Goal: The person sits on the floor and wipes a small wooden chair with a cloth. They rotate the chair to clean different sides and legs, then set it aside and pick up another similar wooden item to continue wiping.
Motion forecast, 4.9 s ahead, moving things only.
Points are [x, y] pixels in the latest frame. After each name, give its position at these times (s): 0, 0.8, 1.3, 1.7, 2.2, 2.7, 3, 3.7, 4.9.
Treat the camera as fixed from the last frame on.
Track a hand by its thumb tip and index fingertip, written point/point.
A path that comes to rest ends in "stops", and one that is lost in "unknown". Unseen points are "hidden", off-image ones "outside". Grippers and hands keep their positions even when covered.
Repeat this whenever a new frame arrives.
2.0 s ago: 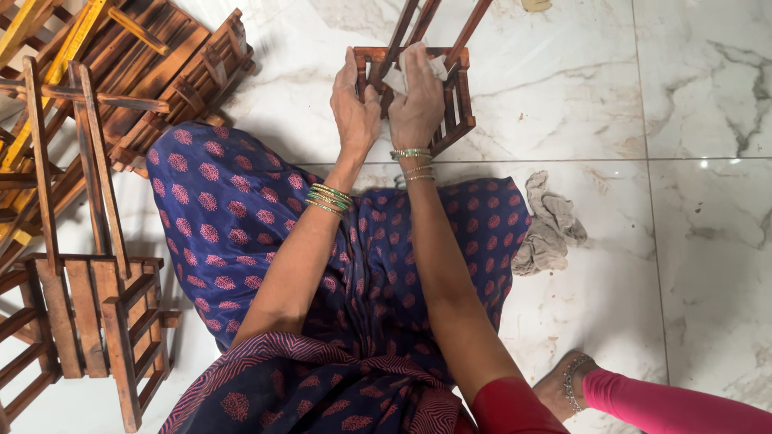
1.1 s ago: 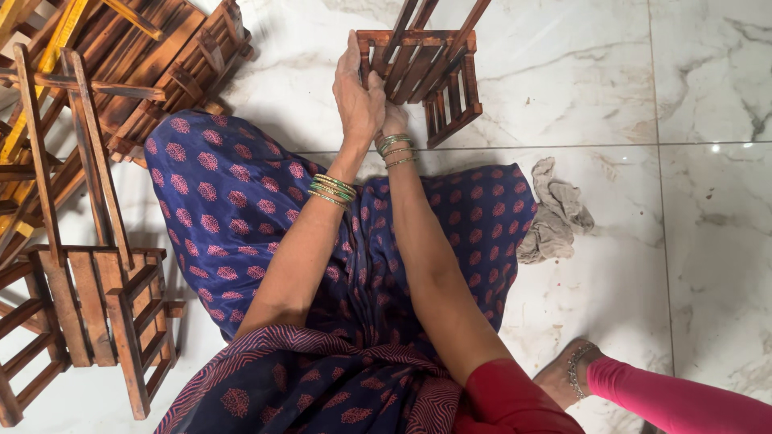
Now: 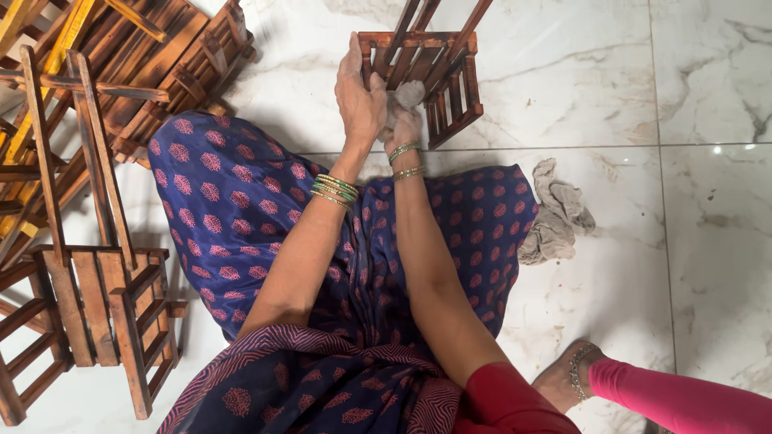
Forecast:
grey wiping cloth: [408, 96] [414, 108] [408, 99] [421, 58] [407, 106] [423, 72] [405, 159] [449, 93] [473, 79]
left hand: [372, 79]/[350, 30] [372, 78]/[349, 28] [371, 77]/[349, 26] [371, 77]/[349, 28] [370, 78]/[349, 29] [371, 79]/[348, 30] [368, 76]/[348, 27] [361, 51]/[361, 15] [362, 61]/[361, 21]
right hand: [391, 83]/[396, 74] [410, 105]/[421, 90] [409, 78]/[408, 73] [430, 60]/[440, 33] [410, 85]/[405, 79] [428, 73]/[460, 47] [410, 147]/[417, 137] [452, 113]/[445, 85] [479, 89]/[463, 68]

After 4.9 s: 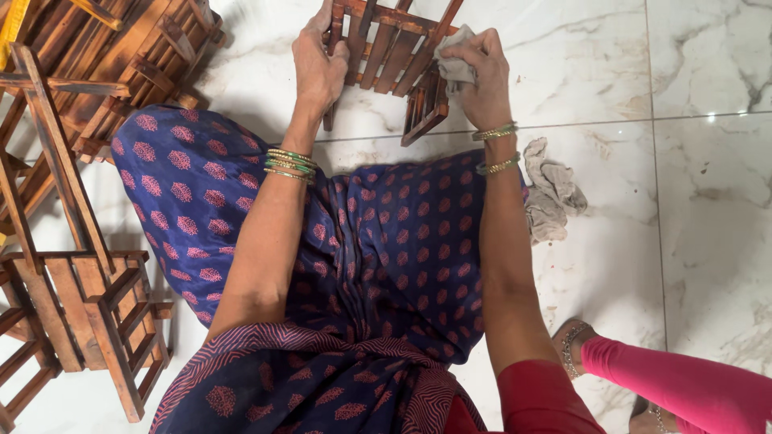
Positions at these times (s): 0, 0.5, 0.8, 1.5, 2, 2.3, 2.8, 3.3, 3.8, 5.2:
grey wiping cloth: [456, 60] [479, 115] [482, 109] [486, 97] [373, 83] [370, 99] [412, 70] [418, 76] [414, 62] outside
left hand: [338, 44]/outside [346, 54]/[339, 2] [346, 53]/[335, 0] [347, 63]/[307, 12] [345, 49]/[331, 17] [343, 46]/[325, 18] [358, 63]/[324, 20] [357, 67]/[326, 25] [358, 69]/[326, 24] [351, 64]/[328, 15]
right hand: [463, 71]/[444, 49] [493, 112]/[471, 98] [449, 67]/[444, 69] [492, 88]/[495, 77] [373, 99]/[372, 69] [359, 101]/[354, 81] [403, 84]/[407, 64] [408, 84]/[419, 68] [432, 82]/[427, 41] outside

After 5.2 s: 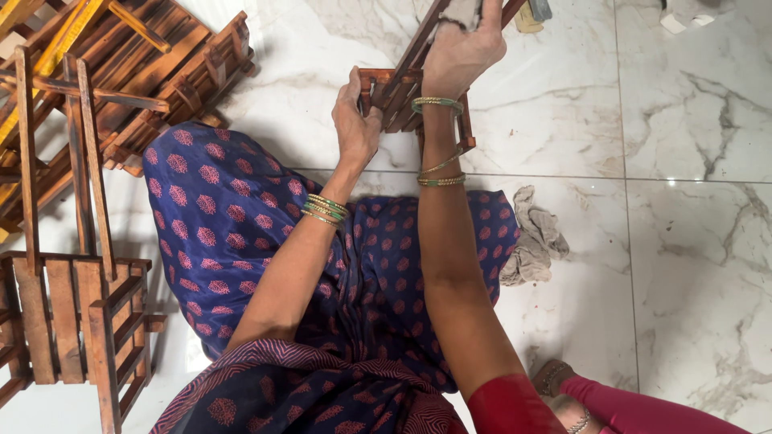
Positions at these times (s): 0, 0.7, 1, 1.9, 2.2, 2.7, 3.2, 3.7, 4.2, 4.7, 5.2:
grey wiping cloth: [461, 14] [530, 30] [493, 41] [408, 38] [393, 95] [497, 73] [465, 115] [473, 119] [462, 121] [496, 137] [448, 159]
right hand: [462, 19]/outside [540, 30]/outside [492, 44]/[501, 22] [437, 21]/outside [407, 97]/[415, 64] [502, 86]/[509, 44] [477, 126]/[470, 103] [486, 111]/[481, 109] [478, 126]/[478, 114] [503, 135]/[494, 125] [448, 167]/[448, 145]

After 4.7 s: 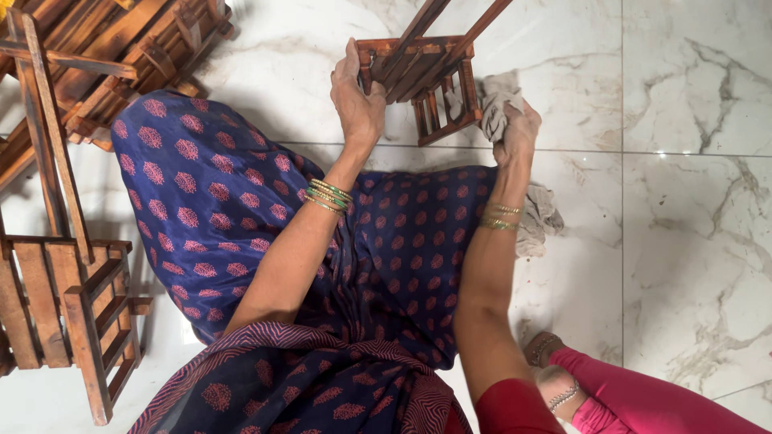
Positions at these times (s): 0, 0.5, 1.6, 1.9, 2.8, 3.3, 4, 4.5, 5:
small wooden slatted chair: [414, 69] [406, 59] [405, 53] [410, 51] [412, 55] [404, 45] [413, 79] [416, 88] [418, 84]
grey wiping cloth: [497, 106] [446, 130] [428, 73] [397, 63] [397, 87] [359, 104] [456, 115] [487, 69] [472, 112]
left hand: [372, 88]/[348, 40] [359, 67]/[337, 21] [368, 72]/[337, 21] [365, 71]/[338, 21] [388, 139]/[342, 41] [335, 102]/[347, 71] [414, 94]/outside [433, 105]/[414, 21] [442, 102]/[412, 21]
right hand: [505, 104]/[496, 93] [446, 139]/[447, 114] [427, 91]/[427, 59] [371, 64]/[392, 50] [400, 92]/[409, 77] [362, 114]/[367, 84] [465, 128]/[459, 108] [487, 74]/[522, 48] [497, 113]/[511, 96]

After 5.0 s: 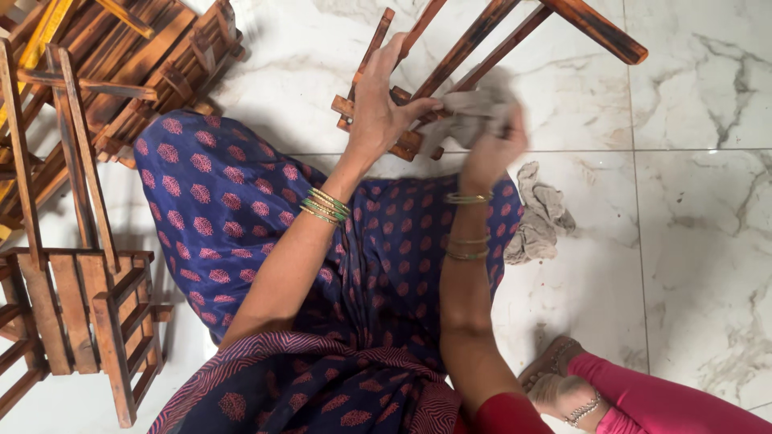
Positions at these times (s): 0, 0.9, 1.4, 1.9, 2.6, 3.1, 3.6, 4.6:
grey wiping cloth: [473, 116] [585, 62] [497, 103] [491, 124] [478, 135] [426, 118] [458, 144] hidden
left hand: [440, 106]/[406, 32] [441, 101]/[405, 39] [444, 102]/[398, 36] [444, 97]/[400, 35] [446, 89]/[392, 40] [415, 103]/[388, 56] [404, 115]/[385, 57] [394, 100]/[379, 73]
right hand: [498, 115]/[510, 98] [618, 12]/[618, 17] [509, 100]/[523, 93] [496, 137]/[491, 117] [498, 146]/[490, 119] [406, 133]/[418, 105] [472, 143]/[470, 135] [328, 167]/[327, 149]

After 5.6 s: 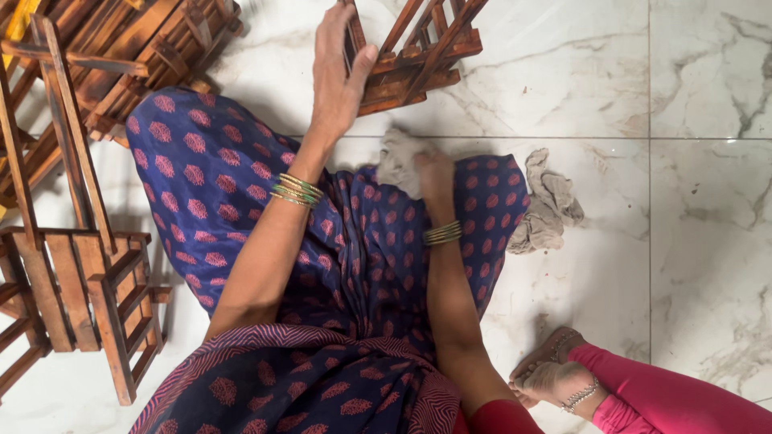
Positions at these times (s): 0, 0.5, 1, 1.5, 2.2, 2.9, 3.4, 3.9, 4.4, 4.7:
grey wiping cloth: [399, 163] [382, 177] [481, 89] [446, 65] [390, 103] [423, 122] [419, 109] [447, 96] [486, 9] [455, 47]
left hand: [375, 51]/[349, 8] [376, 68]/[345, 21] [375, 73]/[341, 26] [376, 69]/[342, 20] [376, 73]/[337, 23] [375, 71]/[337, 20] [376, 77]/[340, 28] stops
right hand: [412, 155]/[414, 147] [376, 175]/[394, 157] [501, 71]/[502, 63] [416, 61]/[445, 56] [386, 120]/[401, 99] [427, 121]/[441, 116] [429, 104]/[432, 83] [456, 88]/[470, 79] outside/[479, 5] [440, 48]/[446, 52]

